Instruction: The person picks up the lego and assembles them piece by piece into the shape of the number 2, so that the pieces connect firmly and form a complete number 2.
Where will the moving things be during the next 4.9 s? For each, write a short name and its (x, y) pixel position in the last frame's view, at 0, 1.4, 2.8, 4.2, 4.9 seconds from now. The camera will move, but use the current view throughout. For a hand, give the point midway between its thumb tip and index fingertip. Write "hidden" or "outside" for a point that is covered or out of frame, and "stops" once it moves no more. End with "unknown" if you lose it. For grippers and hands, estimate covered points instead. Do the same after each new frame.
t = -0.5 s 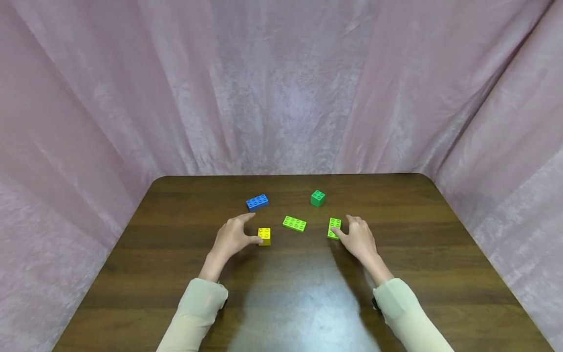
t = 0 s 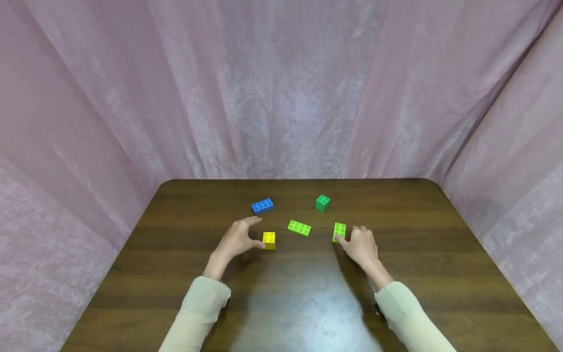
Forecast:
yellow square brick: (269, 241) (269, 241) (269, 238) (268, 225) (270, 231)
lime green flat plate: (340, 233) (340, 233) (340, 229) (319, 227) (299, 247)
right hand: (341, 234) (337, 238) (342, 236) (322, 232) (303, 248)

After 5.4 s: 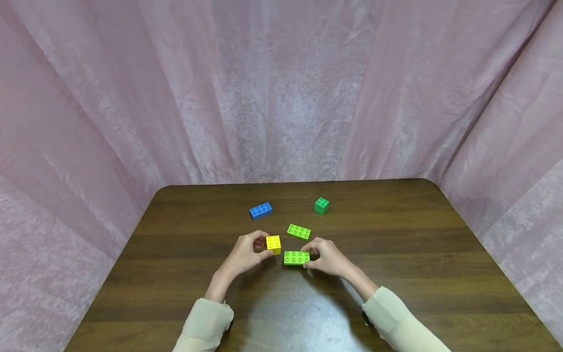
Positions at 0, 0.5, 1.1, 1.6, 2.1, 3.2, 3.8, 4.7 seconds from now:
yellow square brick: (274, 244) (274, 249) (277, 250) (281, 255) (285, 255) (291, 258) stops
left hand: (270, 246) (270, 249) (273, 251) (277, 256) (282, 257) (288, 259) stops

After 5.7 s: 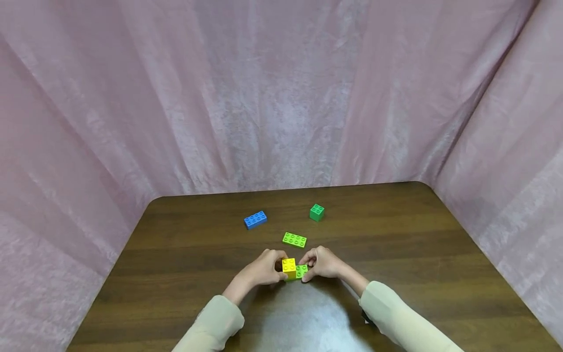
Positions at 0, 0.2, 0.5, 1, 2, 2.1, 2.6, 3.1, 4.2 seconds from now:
left hand: (286, 271) (285, 272) (286, 272) (285, 272) (285, 272) (283, 271) (270, 251) (257, 224) (247, 222)

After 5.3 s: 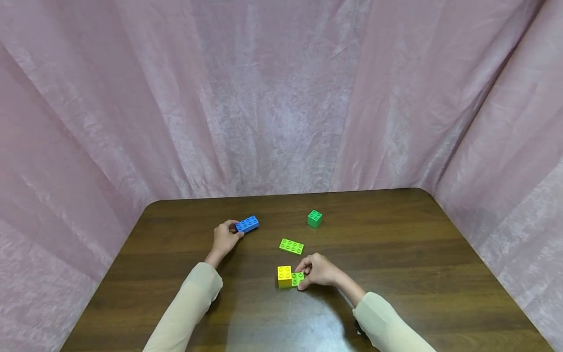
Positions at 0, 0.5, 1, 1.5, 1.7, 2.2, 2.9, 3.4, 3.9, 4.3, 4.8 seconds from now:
blue rectangular brick: (247, 225) (254, 219) (268, 226) (273, 250) (273, 248) (283, 257) (288, 260) (288, 264) stops
left hand: (239, 228) (245, 221) (258, 228) (267, 244) (267, 243) (273, 251) (279, 255) (280, 259) (279, 263) (278, 266) (281, 268)

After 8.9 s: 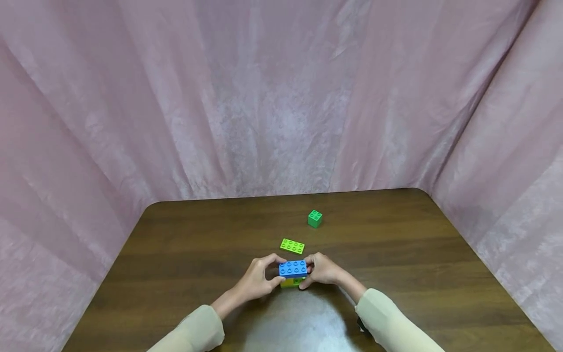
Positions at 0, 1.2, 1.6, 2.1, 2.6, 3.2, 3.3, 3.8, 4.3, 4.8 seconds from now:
dark green square brick: (314, 219) (314, 219) (314, 219) (314, 219) (314, 219) (313, 219) (313, 219) (308, 225) (305, 237) (299, 254)
right hand: (299, 280) (305, 266) (316, 235) (315, 221) (313, 221) (315, 219) (314, 219) (309, 226) (306, 237) (299, 255)

